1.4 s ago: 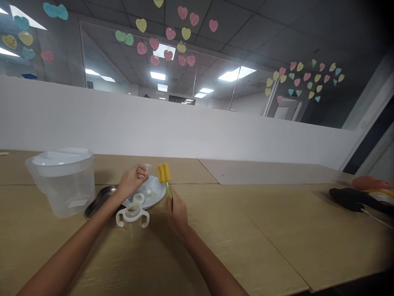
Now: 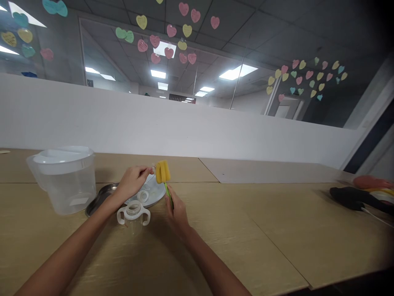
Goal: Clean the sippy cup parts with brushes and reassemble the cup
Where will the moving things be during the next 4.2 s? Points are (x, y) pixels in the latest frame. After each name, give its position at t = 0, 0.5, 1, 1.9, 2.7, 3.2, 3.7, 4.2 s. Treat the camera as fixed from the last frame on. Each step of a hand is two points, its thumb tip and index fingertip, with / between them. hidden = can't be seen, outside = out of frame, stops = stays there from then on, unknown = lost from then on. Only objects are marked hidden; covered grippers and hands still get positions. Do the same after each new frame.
straw with round connector and weight: (151, 170) (151, 169) (151, 168) (149, 170) (147, 167) (154, 171) (135, 164) (105, 204)
left hand: (152, 168)/(153, 175) (151, 165)/(152, 176) (149, 165)/(148, 175) (150, 171)/(147, 175) (148, 167)/(144, 168) (156, 172)/(155, 172) (136, 165)/(134, 167) (111, 189)/(111, 193)

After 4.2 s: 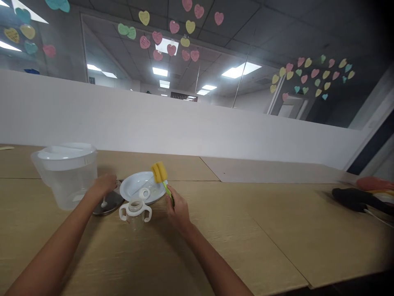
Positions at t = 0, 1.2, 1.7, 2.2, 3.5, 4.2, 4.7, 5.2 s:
yellow sponge brush with green handle: (164, 183) (165, 183) (163, 185) (160, 192) (158, 189) (161, 186) stops
clear dome cap: hidden (147, 168) (144, 160) (150, 174) (135, 166) (114, 181) (111, 182) (111, 182)
left hand: (114, 186)/(113, 189) (153, 169)/(155, 163) (154, 161)/(151, 150) (162, 171)/(161, 176) (146, 165)/(150, 162) (115, 183)/(122, 172) (141, 178)/(146, 176) unknown
right hand: (169, 196)/(165, 185) (170, 196)/(167, 185) (167, 200)/(163, 187) (165, 204)/(161, 191) (163, 201)/(160, 191) (166, 198)/(163, 189) stops

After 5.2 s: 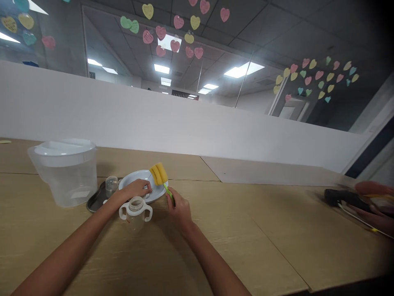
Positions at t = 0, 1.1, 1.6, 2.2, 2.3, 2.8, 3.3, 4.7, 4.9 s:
yellow sponge brush with green handle: (165, 185) (168, 182) (174, 179) (168, 182) (167, 183) (169, 182) (170, 181) (165, 184) (164, 184)
right hand: (169, 195)/(167, 188) (172, 193)/(171, 185) (175, 192)/(174, 183) (173, 194)/(170, 185) (172, 195)/(169, 186) (173, 194)/(171, 186) (173, 193)/(171, 186) (169, 195)/(168, 187) (169, 196)/(167, 188)

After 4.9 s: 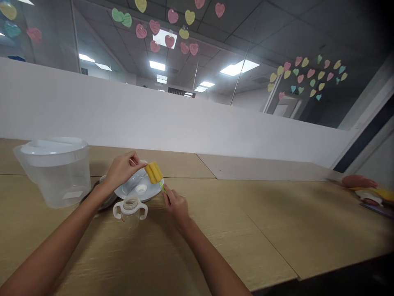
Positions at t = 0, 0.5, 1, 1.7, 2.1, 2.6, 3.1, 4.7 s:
yellow sponge brush with green handle: (159, 182) (158, 184) (158, 184) (162, 181) (164, 181) (160, 187) (162, 184) (167, 174)
clear silicone spout: (143, 164) (96, 184) hidden hidden hidden hidden hidden hidden
white screw collar ring: (140, 188) (140, 188) (140, 188) (145, 169) (143, 160) (150, 169) (150, 168) hidden
left hand: (146, 162)/(138, 164) (98, 186)/(100, 181) (122, 179)/(123, 176) (144, 169)/(146, 169) (143, 164)/(143, 150) (152, 166)/(153, 166) (153, 169)/(154, 162) unknown
right hand: (164, 194)/(162, 185) (164, 194)/(161, 186) (164, 193)/(162, 186) (167, 192)/(165, 185) (167, 192)/(165, 184) (165, 196)/(162, 187) (167, 194)/(163, 187) (174, 190)/(170, 178)

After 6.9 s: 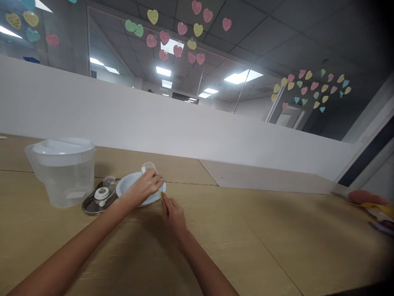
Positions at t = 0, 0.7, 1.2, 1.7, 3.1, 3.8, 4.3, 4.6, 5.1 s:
yellow sponge brush with green handle: (161, 193) (166, 179) (173, 178) (170, 191) (166, 189) stops
clear sippy cup with white handles: (149, 174) (137, 162) (131, 160) (157, 198) (155, 213) stops
straw with round connector and weight: (106, 200) hidden hidden hidden hidden (108, 200) (128, 176) (141, 161) (146, 160)
thin wire straw brush: (144, 184) (144, 184) (144, 184) hidden hidden (141, 171) (149, 156) (160, 105) (165, 118)
left hand: (157, 184)/(161, 185) (140, 171)/(151, 170) (138, 168)/(148, 162) (164, 198)/(167, 175) (146, 183)/(148, 170) (116, 182)/(117, 185) unknown
right hand: (164, 202)/(161, 193) (173, 196)/(169, 193) (177, 193)/(175, 191) (172, 206)/(170, 200) (175, 203)/(170, 201) (145, 182)/(139, 181) (148, 163)/(148, 164) (164, 139)/(167, 136) (159, 147)/(156, 142)

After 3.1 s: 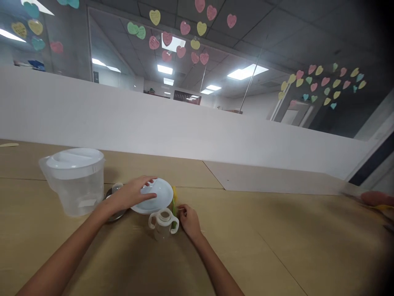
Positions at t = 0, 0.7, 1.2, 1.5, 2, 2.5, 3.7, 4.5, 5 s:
straw with round connector and weight: hidden (117, 208) (136, 184) (149, 168) (153, 168) stops
thin wire straw brush: hidden (149, 187) (158, 177) (171, 146) (178, 153) (175, 156) (176, 158) (177, 160) (177, 162)
left hand: (155, 196)/(156, 180) (124, 191)/(125, 194) unknown
right hand: (183, 211)/(178, 209) (153, 190)/(147, 189) (156, 173)/(155, 173) (172, 152)/(175, 148) (168, 160)/(164, 155) (165, 161)/(161, 157) (165, 163)/(162, 158) stops

